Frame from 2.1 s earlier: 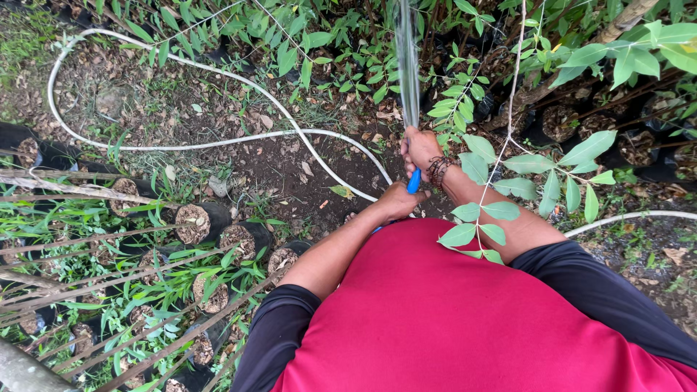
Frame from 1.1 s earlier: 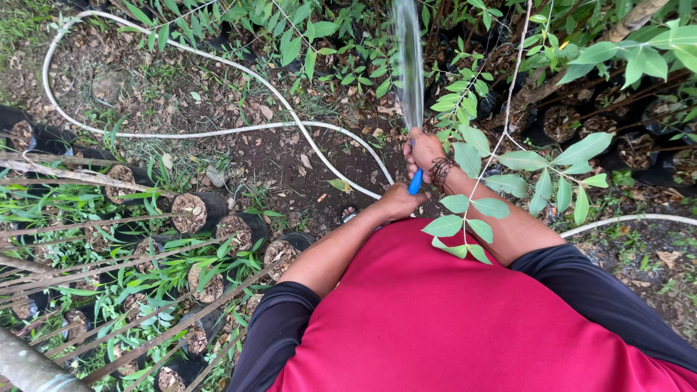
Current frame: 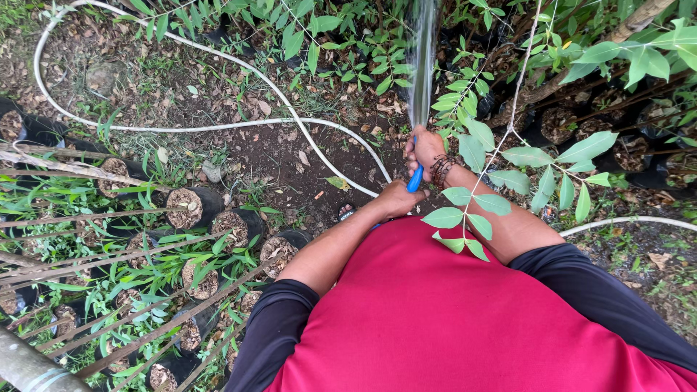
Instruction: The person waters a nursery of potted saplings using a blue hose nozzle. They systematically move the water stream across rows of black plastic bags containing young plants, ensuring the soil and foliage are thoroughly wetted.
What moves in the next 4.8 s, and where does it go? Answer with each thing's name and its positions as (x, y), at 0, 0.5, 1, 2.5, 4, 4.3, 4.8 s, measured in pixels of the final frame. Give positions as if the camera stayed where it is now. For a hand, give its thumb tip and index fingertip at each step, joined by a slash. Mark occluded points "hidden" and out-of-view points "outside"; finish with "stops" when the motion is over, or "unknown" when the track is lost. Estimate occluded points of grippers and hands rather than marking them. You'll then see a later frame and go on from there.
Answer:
blue hose: (415, 179) (414, 178) (415, 178) (408, 152) (415, 144) (411, 145) (397, 85)
left hand: (428, 194)/(409, 205) (427, 193)/(412, 203) (428, 195)/(411, 205) (397, 169)/(395, 175) (409, 170)/(407, 176) (411, 167)/(408, 172) (399, 103)/(399, 109)
right hand: (415, 131)/(411, 147) (415, 130)/(411, 147) (417, 130)/(411, 147) (264, 279)/(254, 268) (449, 85)/(423, 95) (431, 95)/(408, 120) (392, 119)/(370, 138)

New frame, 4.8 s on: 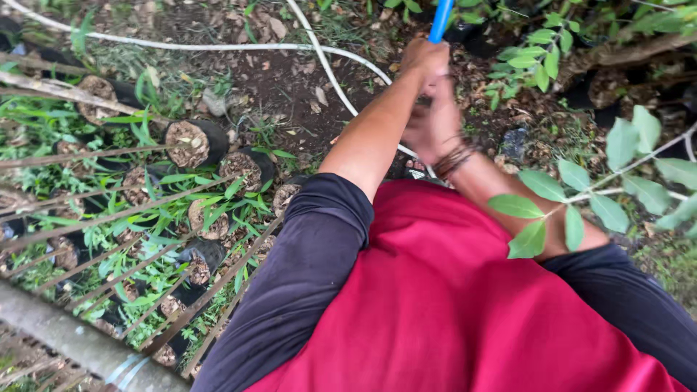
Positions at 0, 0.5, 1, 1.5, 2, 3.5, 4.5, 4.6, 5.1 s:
blue hose: (440, 24) (450, 27) (427, 37) (437, 51) (451, 63) (478, 113) (555, 56) (548, 59) (505, 58)
left hand: (440, 48)/(437, 55) (440, 59)/(433, 64) (424, 62)/(413, 70) (426, 83)/(420, 86) (448, 89)/(449, 93) (484, 134)/(464, 142) (548, 105)/(522, 125) (539, 114)/(513, 132) (492, 105)/(457, 139)
right hand: (447, 72)/(413, 91) (408, 107)/(379, 118) (452, 83)/(428, 87) (502, 21)/(483, 28) (498, 2)/(455, 15) (509, 46)/(497, 67) outside outside outside

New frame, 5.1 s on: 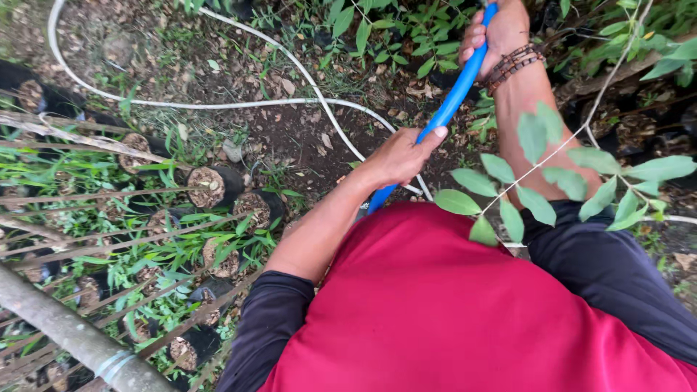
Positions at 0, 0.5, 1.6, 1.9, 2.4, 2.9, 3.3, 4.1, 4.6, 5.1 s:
blue hose: (458, 91) (449, 111) (452, 93) (450, 88) (445, 89) (436, 95) (431, 95) stops
left hand: (443, 132)/(419, 164) (431, 146)/(403, 173) (433, 132)/(407, 164) (435, 125)/(410, 160) (430, 124)/(413, 154) (430, 125)/(411, 160) (428, 126)/(409, 160) (426, 125)/(407, 163) stops
right hand: outside/(485, 19) (471, 48)/(466, 63) (493, 10)/outside (489, 10)/outside (475, 19)/(477, 9) (448, 26)/(449, 17) (436, 35)/(434, 28) (433, 40)/(431, 33) (432, 41)/(431, 34) (424, 38)/(423, 30)

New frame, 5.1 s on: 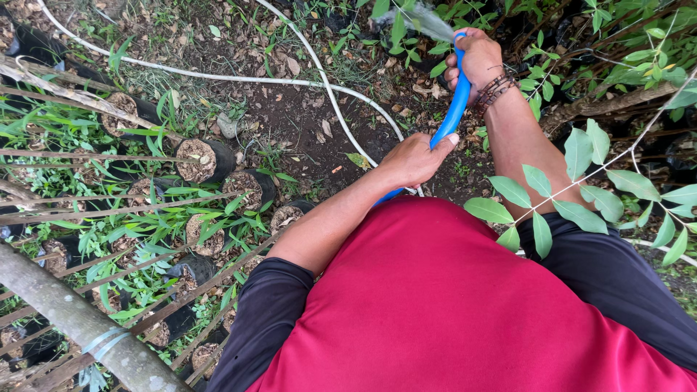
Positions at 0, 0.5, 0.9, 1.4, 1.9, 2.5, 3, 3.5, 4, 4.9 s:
right hand: (460, 43)/(459, 34) (459, 42)/(458, 34) (461, 42)/(459, 33) (458, 37)/(455, 30) (456, 36)/(453, 28) (454, 38)/(451, 29) (462, 33)/(461, 23) (462, 34)/(461, 24) (463, 35)/(461, 26) (467, 36)/(472, 25)

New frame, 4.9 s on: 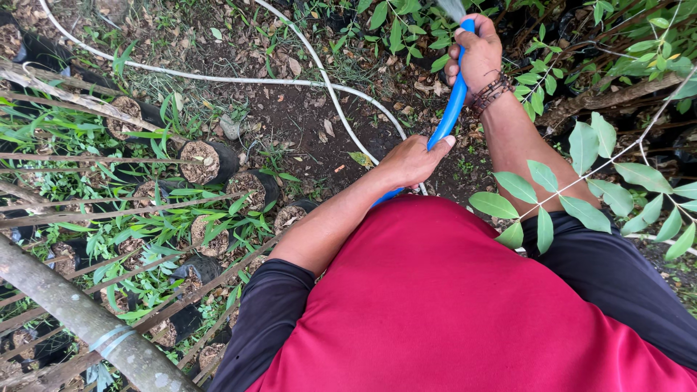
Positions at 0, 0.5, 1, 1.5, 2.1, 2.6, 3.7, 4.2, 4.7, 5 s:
blue hose: (455, 101) (453, 101) (451, 100) (450, 100) (442, 100) (430, 101) (439, 104) (466, 106) (501, 101) (510, 103)
left hand: (454, 138)/(424, 171) (451, 138)/(424, 170) (448, 136)/(422, 167) (447, 138)/(422, 168) (438, 136)/(415, 168) (429, 137)/(405, 169) (436, 141)/(411, 170) (458, 143)/(429, 170) (490, 138)/(455, 164) (501, 139)/(465, 164)
right hand: (460, 33)/(465, 22) (457, 31)/(463, 19) (463, 36)/(468, 23) (462, 33)/(467, 18) (457, 32)/(464, 17) (446, 29)/(454, 12) (457, 39)/(465, 22) (490, 38)/(500, 22) (524, 31)/(536, 15) (535, 28)/(547, 12)

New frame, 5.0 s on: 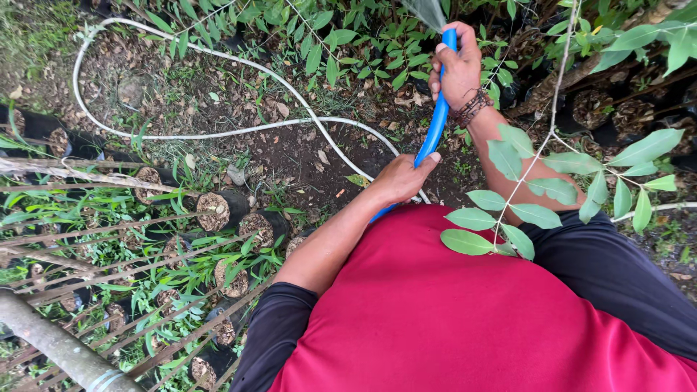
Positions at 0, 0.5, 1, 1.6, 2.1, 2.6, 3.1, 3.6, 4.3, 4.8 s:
blue hose: (438, 119) (437, 113) (437, 109) (436, 107) (432, 110) (434, 109) (429, 115) (439, 120) (456, 108) (461, 106)
left hand: (438, 155)/(414, 184) (438, 149)/(420, 179) (439, 146)/(419, 178) (439, 141)/(425, 174) (439, 139)/(428, 173) (440, 142)/(430, 171) (434, 149)/(420, 180) (441, 155)/(422, 182) (460, 141)/(444, 171) (466, 139)/(450, 168)
right hand: (439, 48)/(445, 33) (441, 42)/(448, 25) (438, 40)/(444, 23) (438, 34)/(445, 17) (431, 33)/(439, 14) (433, 36)/(441, 16) (430, 42)/(438, 24) (440, 48)/(449, 29) (459, 30)/(467, 9) (462, 26)/(470, 6)

